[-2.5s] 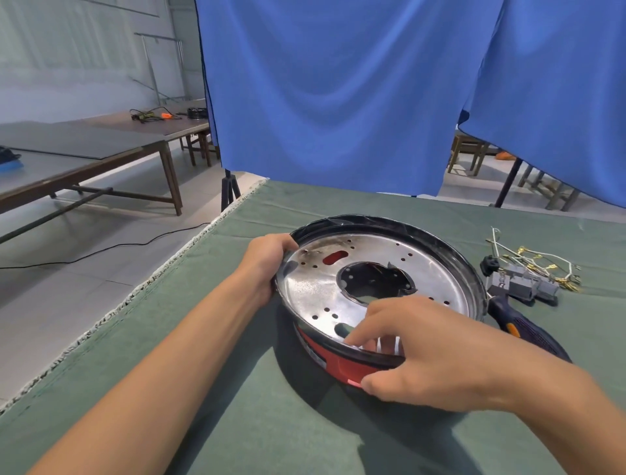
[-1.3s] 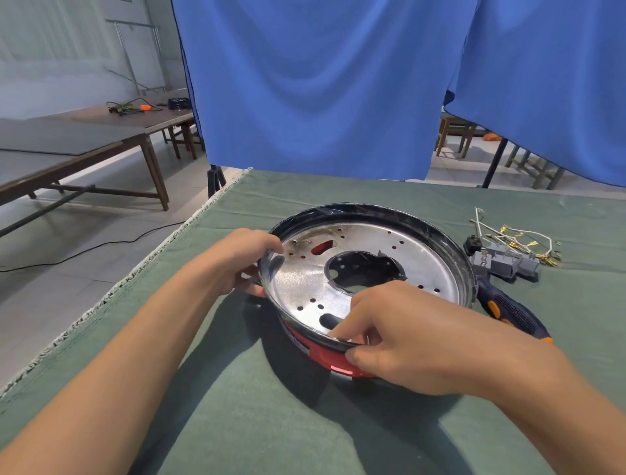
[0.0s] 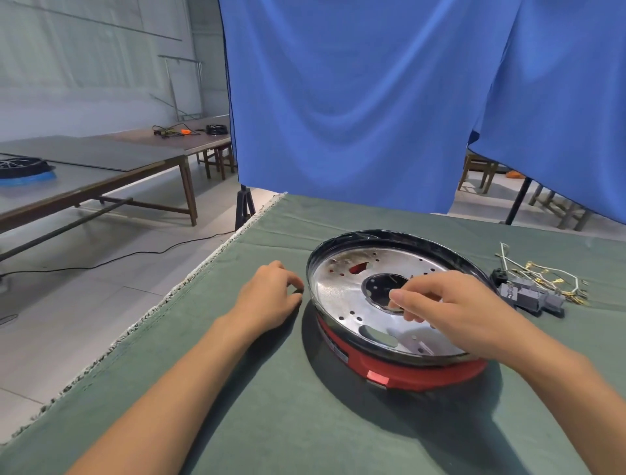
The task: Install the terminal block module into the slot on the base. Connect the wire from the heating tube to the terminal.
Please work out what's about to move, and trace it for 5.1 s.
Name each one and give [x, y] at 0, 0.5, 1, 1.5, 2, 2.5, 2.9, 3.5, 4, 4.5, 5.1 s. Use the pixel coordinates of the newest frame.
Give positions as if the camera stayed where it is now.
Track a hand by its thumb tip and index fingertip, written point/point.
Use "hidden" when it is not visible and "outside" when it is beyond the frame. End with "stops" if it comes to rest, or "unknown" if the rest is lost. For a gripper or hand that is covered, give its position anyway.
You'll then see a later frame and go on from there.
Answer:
black and orange screwdriver: [520, 327] [520, 327] [520, 327] [520, 327] [520, 327] [520, 327] [520, 327] [520, 327] [520, 327] [520, 327] [548, 260]
small silver screw: hidden hidden [376, 243] [361, 321] [353, 334] stops
left hand: [301, 290]/[303, 288] [305, 237]/[308, 240] [373, 237]/[378, 244] [320, 263]/[322, 250] [312, 286]/[321, 284] [311, 283]/[319, 281] [311, 283]/[319, 283] [314, 281]/[324, 276] [330, 261]/[328, 252] [409, 279]/[420, 285] [488, 249]/[512, 207]
right hand: [387, 288]/[396, 316] [388, 271]/[383, 279] [373, 236]/[379, 244] [362, 314]/[366, 325] [355, 332]/[361, 339] [351, 326]/[357, 338] [343, 321]/[352, 337] [346, 324]/[350, 336] [382, 289]/[390, 301] [509, 293]/[506, 289] [518, 266]/[519, 255]

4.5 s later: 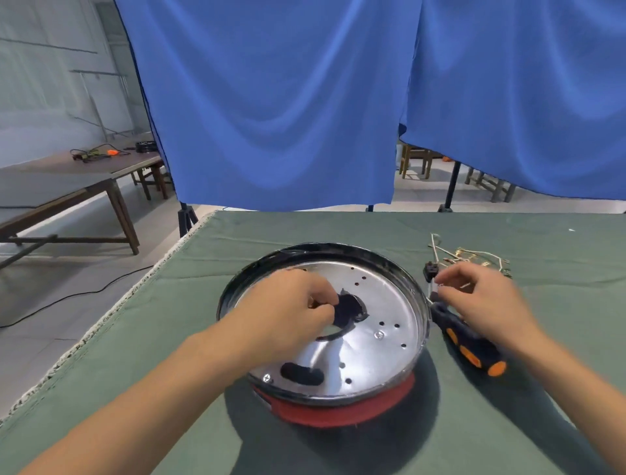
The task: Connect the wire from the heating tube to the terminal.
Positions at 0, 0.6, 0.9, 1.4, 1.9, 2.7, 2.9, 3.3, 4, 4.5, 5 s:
black and orange screwdriver: [452, 328] [455, 263] [417, 252] [352, 190] [300, 211] [280, 211] [265, 213] [226, 217] [213, 219] [217, 218] [219, 225]
left hand: [328, 301]/[342, 303] [400, 256]/[417, 208] [374, 236]/[353, 239] [278, 258]/[290, 258] [256, 322]/[272, 311] [248, 320]/[269, 316] [247, 319]/[268, 318] [245, 317]/[267, 320] stops
right hand: [437, 290]/[433, 287] [433, 269]/[428, 260] [453, 267]/[441, 233] [349, 114]/[365, 134] [300, 130]/[319, 146] [276, 133]/[298, 145] [250, 130]/[277, 141] [154, 88]/[223, 76] [145, 93]/[229, 101] [161, 86]/[218, 107] [172, 110]/[210, 121]

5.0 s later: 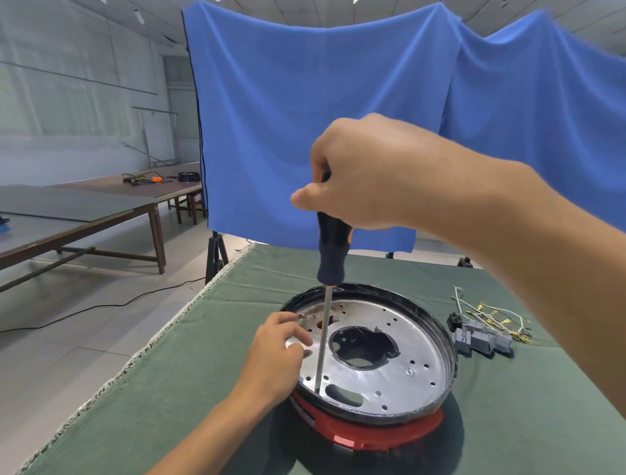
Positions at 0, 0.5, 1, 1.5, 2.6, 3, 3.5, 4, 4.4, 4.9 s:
black and orange screwdriver: [333, 266] [339, 268] [351, 270] [351, 270] [341, 270] [344, 273] [347, 274] [333, 277] [346, 276] [348, 276]
right hand: [299, 188]/[320, 196] [321, 189]/[339, 199] [316, 197]/[358, 209] [317, 197]/[356, 212] [297, 208]/[337, 218] [303, 189]/[349, 194] [301, 211]/[344, 216] [317, 211]/[326, 218] [306, 216]/[350, 213] [305, 216]/[362, 224]

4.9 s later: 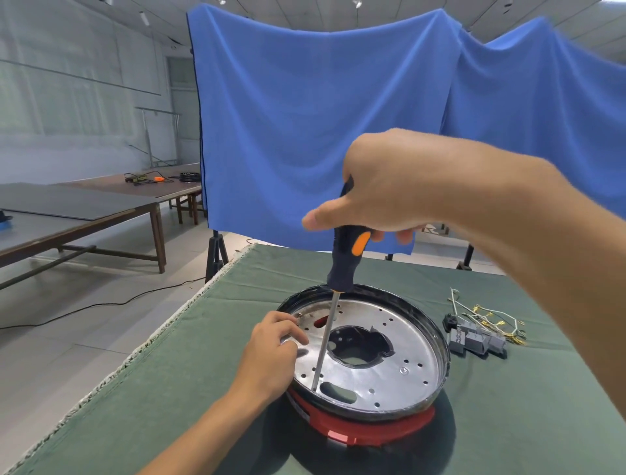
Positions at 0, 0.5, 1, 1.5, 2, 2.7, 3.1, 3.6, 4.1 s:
round metal pan with red base: [360, 357] [361, 359] [367, 359] [412, 359] [450, 434] [442, 421] [444, 419] [445, 417] [466, 420]
black and orange screwdriver: [342, 273] [382, 235] [393, 314] [421, 338] [429, 355] [417, 329] [416, 330] [409, 331] [415, 299]
small silver screw: [314, 391] [367, 448] stops
small silver screw: hidden hidden hidden hidden [288, 330] hidden hidden hidden [389, 302]
left hand: [284, 341]/[308, 346] [290, 328]/[299, 308] [285, 334]/[290, 338] [328, 357]/[318, 341] [345, 353]/[335, 370] [279, 325]/[277, 320] [274, 329]/[271, 323] [286, 322]/[282, 325] [381, 303]/[383, 304]
right hand: [302, 215]/[356, 223] [399, 177]/[422, 191] [412, 326]/[427, 317] [423, 360]/[431, 361] [413, 371]/[432, 371] [406, 346]/[418, 348] [391, 348]/[412, 360] [392, 345]/[405, 363] [382, 300]/[388, 312]

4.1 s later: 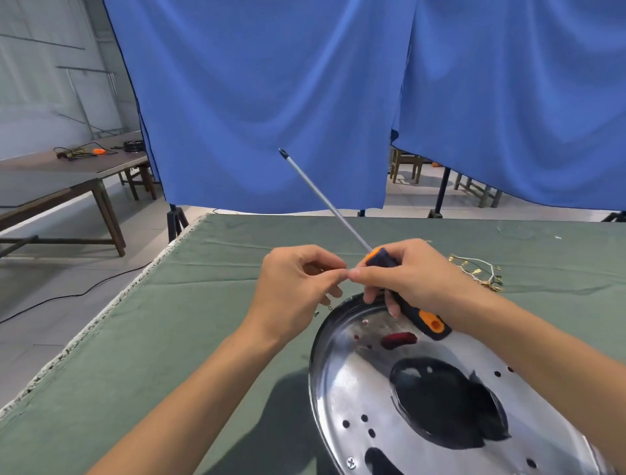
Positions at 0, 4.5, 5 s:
round metal pan with red base: [450, 402] [412, 383] [414, 387]
black and orange screwdriver: [383, 262] [378, 276] [381, 281]
right hand: [344, 269]/[353, 282] [342, 289]/[348, 299] [359, 297]/[360, 304]

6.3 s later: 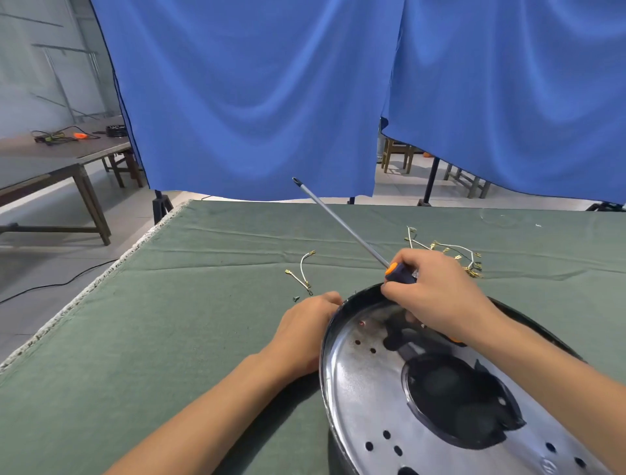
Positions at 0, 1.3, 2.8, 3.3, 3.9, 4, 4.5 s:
round metal pan with red base: [460, 394] [459, 394] [459, 394] [436, 389] [395, 379] [396, 380] [393, 385]
black and orange screwdriver: [401, 275] [236, 308] stops
small silver screw: hidden [307, 265] [367, 307] [356, 279] [319, 298] [318, 298] [315, 307]
left hand: [349, 314]/[343, 313] [328, 276]/[321, 269] [332, 294]/[333, 318] [346, 314]/[364, 313] [308, 269]/[337, 286] [307, 269]/[336, 286] [312, 281]/[329, 306]
right hand: [383, 284]/[389, 286] [329, 260]/[338, 270] [364, 306]/[371, 312] [356, 279]/[358, 287] [317, 296]/[321, 299] [317, 296]/[321, 300] [313, 304]/[316, 311]

